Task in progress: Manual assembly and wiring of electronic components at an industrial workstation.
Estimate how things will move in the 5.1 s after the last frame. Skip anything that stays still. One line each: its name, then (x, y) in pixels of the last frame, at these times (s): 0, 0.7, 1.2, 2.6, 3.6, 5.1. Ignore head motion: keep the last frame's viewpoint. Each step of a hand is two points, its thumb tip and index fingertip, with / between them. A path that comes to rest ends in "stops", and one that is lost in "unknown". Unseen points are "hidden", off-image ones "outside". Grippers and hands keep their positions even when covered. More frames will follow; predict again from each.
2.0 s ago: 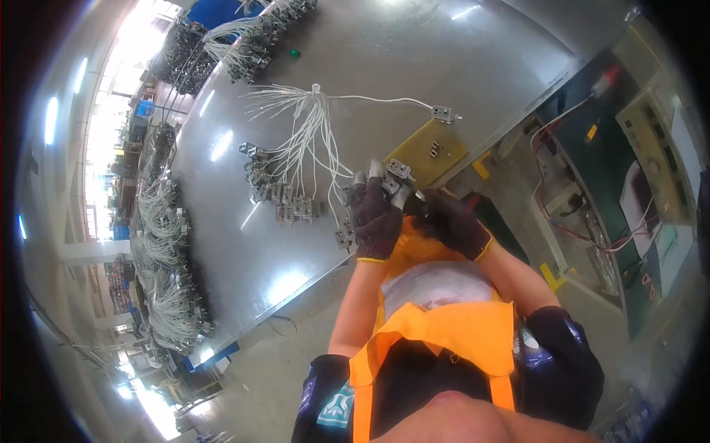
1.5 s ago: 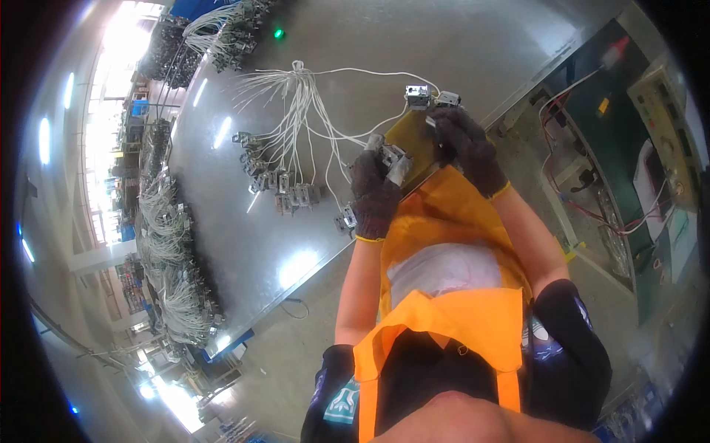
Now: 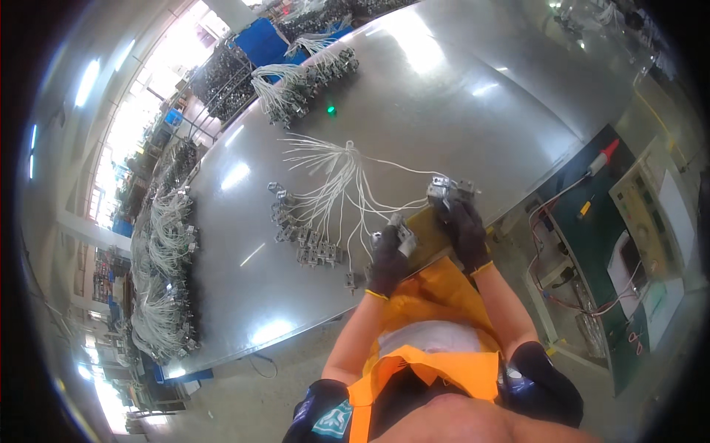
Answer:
left hand: (411, 240)/(399, 218) (421, 243)/(407, 219) (423, 234)/(411, 219) (398, 241)/(385, 219) (422, 232)/(410, 222) (407, 249)/(393, 225)
right hand: (448, 215)/(443, 205) (447, 262)/(443, 254) (435, 256)/(432, 244) (456, 185)/(451, 180) (421, 261)/(415, 251) (438, 207)/(430, 205)

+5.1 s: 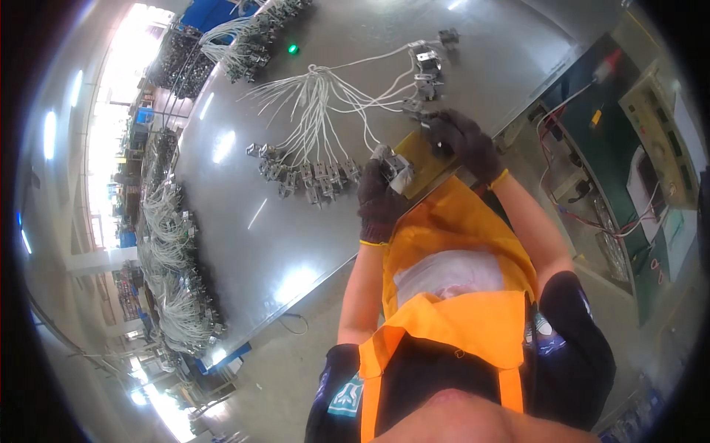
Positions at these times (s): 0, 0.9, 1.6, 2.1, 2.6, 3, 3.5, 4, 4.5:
small metal adjusting tool: hidden hidden hidden hidden (452, 179) (443, 189) (431, 201) (419, 214) hidden
left hand: (409, 176)/(388, 152) (418, 160)/(397, 141) (419, 158)/(402, 141) (398, 169)/(381, 146) (417, 164)/(401, 144) (423, 158)/(403, 139) (422, 162)/(398, 148) (399, 229)/(365, 212) (363, 184)/(352, 153)
right hand: (436, 123)/(426, 122) (428, 185)/(421, 172) (431, 181)/(424, 179) (433, 166)/(426, 157) (458, 185)/(452, 171) (431, 185)/(421, 173) (448, 177)/(442, 185) (431, 211)/(420, 206) (378, 193)/(374, 184)

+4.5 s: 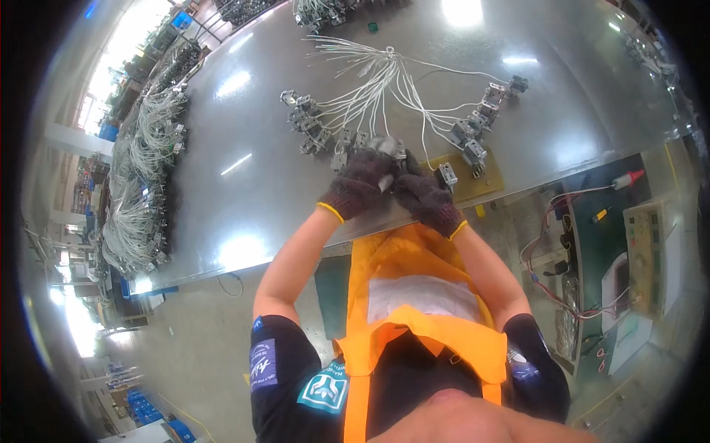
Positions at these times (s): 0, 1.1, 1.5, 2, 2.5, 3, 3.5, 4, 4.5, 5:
bundle of white wires with metal thermostats: (390, 97) (401, 111) (412, 112) (409, 113) (404, 107) (406, 111) (420, 107) (402, 110) stops
small metal adjusting tool: hidden hidden (480, 194) (458, 199) (455, 193) (452, 188) (449, 182) (467, 198) hidden hidden
left hand: (386, 176)/(392, 143) (423, 190)/(417, 159) (436, 191)/(428, 160) (440, 185)/(432, 160) (447, 179)/(433, 158) (431, 184)/(427, 161) (416, 172)/(408, 150) (441, 182)/(432, 159) (449, 182)/(438, 152) (450, 181)/(444, 156)
right hand: (396, 191)/(395, 181) (503, 166)/(498, 159) (490, 194)/(480, 190) (449, 207)/(450, 192) (444, 206)/(441, 192) (452, 201)/(446, 201) (462, 181)/(454, 169) (467, 204)/(467, 192) (456, 208)/(453, 196) (455, 203)/(453, 191)

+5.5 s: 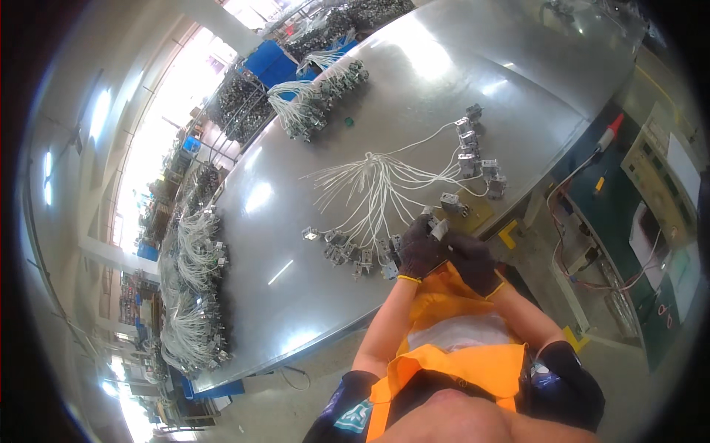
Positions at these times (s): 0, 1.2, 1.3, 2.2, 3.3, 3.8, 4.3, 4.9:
bundle of white wires with metal thermostats: (382, 186) (390, 188) (385, 184) (383, 182) (389, 190) (398, 184) (399, 180) (398, 186)
small metal adjusting tool: hidden (467, 237) (456, 245) hidden hidden (466, 219) hidden hidden
left hand: (445, 225)/(432, 211) (442, 236)/(424, 215) (445, 236)/(427, 215) (437, 238)/(414, 212) (417, 239)/(406, 220) (435, 245)/(423, 221) (440, 231)/(426, 217) (433, 242)/(423, 227)
right hand: (452, 245)/(448, 243) (475, 237)/(466, 232) (463, 247)/(456, 241) (454, 250)/(445, 250) (470, 195)/(464, 191) (473, 220)/(466, 220) (448, 254)/(444, 243) (447, 245)/(442, 251)

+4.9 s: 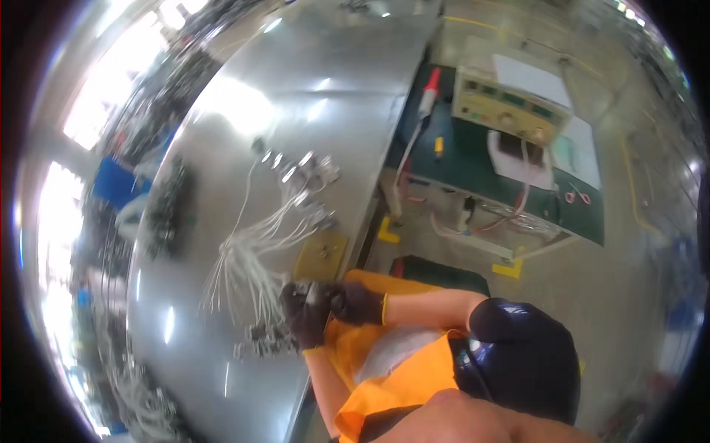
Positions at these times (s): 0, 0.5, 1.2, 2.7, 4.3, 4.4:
bundle of white wires with metal thermostats: (257, 257) (266, 245) (255, 247) (252, 260) (252, 243) (249, 244)
small metal adjusting tool: hidden hidden (347, 282) hidden (329, 246) (331, 249)
left hand: (317, 287)/(301, 279) (310, 281)/(294, 271) (322, 275)/(298, 261) (342, 297)/(307, 281) (318, 282)/(294, 272) (319, 282)/(294, 272)
right hand: (328, 285)/(327, 292) (328, 239)/(320, 241) (352, 281)/(345, 277) (329, 275)/(317, 272) (335, 238)/(327, 241) (338, 241)/(330, 244)

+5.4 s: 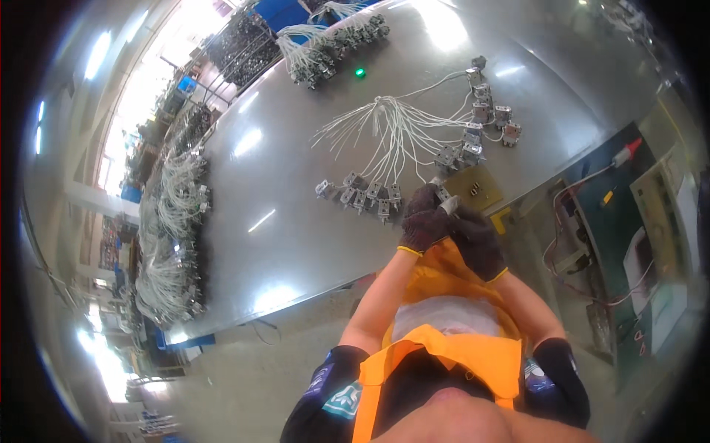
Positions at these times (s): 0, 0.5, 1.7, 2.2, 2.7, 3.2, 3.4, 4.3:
bundle of white wires with metal thermostats: (404, 128) (398, 130) (390, 142) (388, 150) (390, 155) (389, 155) (391, 153) (399, 147)
left hand: (452, 203)/(439, 187) (443, 203)/(431, 172) (398, 236)/(387, 204) (400, 234)/(397, 207) (395, 243)/(395, 216) (387, 222)/(384, 198) (403, 217)/(399, 195) (432, 200)/(424, 183)
right hand: (453, 228)/(448, 222) (451, 218)/(446, 209) (399, 215)/(397, 209) (415, 222)/(415, 217) (398, 226)/(399, 225) (412, 212)/(410, 208) (440, 179)/(433, 177) (454, 176)/(459, 174)

